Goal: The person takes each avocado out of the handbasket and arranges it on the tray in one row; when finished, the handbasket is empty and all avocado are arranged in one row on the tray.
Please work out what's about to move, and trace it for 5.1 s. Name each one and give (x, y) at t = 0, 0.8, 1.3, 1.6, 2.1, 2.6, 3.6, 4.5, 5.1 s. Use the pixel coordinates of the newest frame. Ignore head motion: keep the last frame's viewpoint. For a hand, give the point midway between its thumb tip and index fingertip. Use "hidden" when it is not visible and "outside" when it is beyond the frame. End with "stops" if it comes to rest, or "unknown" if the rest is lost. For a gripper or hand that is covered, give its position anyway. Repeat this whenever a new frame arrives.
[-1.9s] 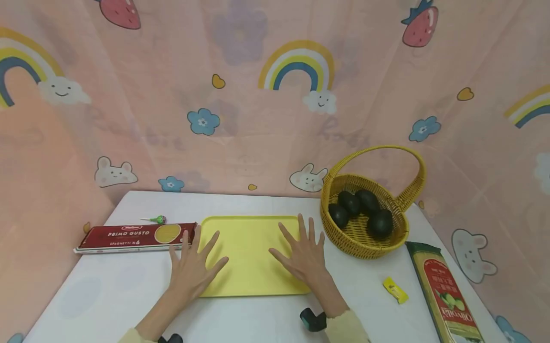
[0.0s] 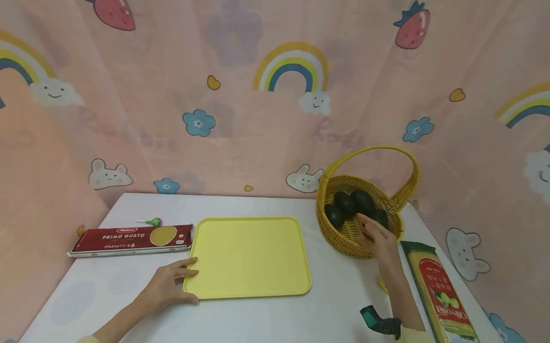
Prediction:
right hand: (367, 216) (353, 211) (347, 209) (348, 211) (344, 213) (347, 218) (349, 219) stops

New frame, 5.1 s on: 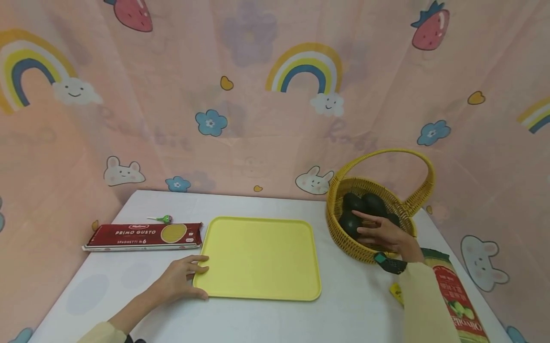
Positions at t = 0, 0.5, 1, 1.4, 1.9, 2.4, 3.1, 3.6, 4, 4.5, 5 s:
dark green avocado: (351, 224) (353, 224) (357, 221) (356, 218) (334, 220) (312, 231) (294, 231) (273, 230) (263, 229) (253, 226) (244, 224)
right hand: (362, 220) (366, 218) (370, 216) (370, 216) (348, 220) (327, 229) (307, 229) (287, 227) (277, 226) (266, 223) (258, 221)

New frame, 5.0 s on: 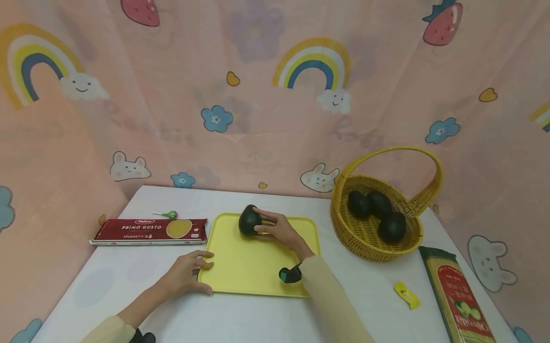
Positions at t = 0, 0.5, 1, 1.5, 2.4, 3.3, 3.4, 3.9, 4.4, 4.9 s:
dark green avocado: (249, 221) (239, 221) (232, 221) (225, 220) stops
right hand: (263, 218) (252, 218) (244, 217) (238, 216) (237, 214) (265, 214) (269, 215) (292, 218) (324, 221) (374, 222)

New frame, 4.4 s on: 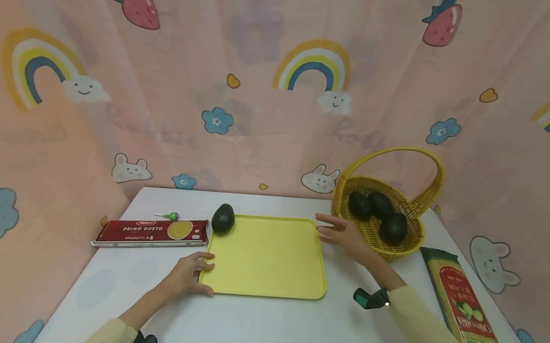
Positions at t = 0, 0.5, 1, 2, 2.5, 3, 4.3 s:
dark green avocado: (394, 229) (394, 229) (394, 229) (385, 225) (379, 226) (377, 224) (382, 222)
right hand: (325, 222) (375, 222) (409, 217) (394, 217) (386, 217) (386, 215) (391, 215)

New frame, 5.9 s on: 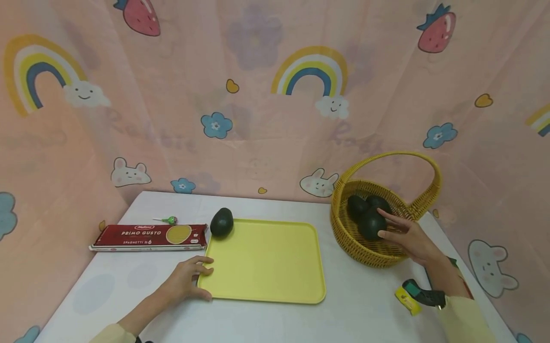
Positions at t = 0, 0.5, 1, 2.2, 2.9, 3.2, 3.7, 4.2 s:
dark green avocado: (372, 225) (361, 227) (340, 227) (285, 224) (267, 227) (262, 227) (247, 228) (245, 225)
right hand: (384, 220) (373, 223) (353, 225) (298, 221) (278, 223) (272, 223) (259, 222) (256, 220)

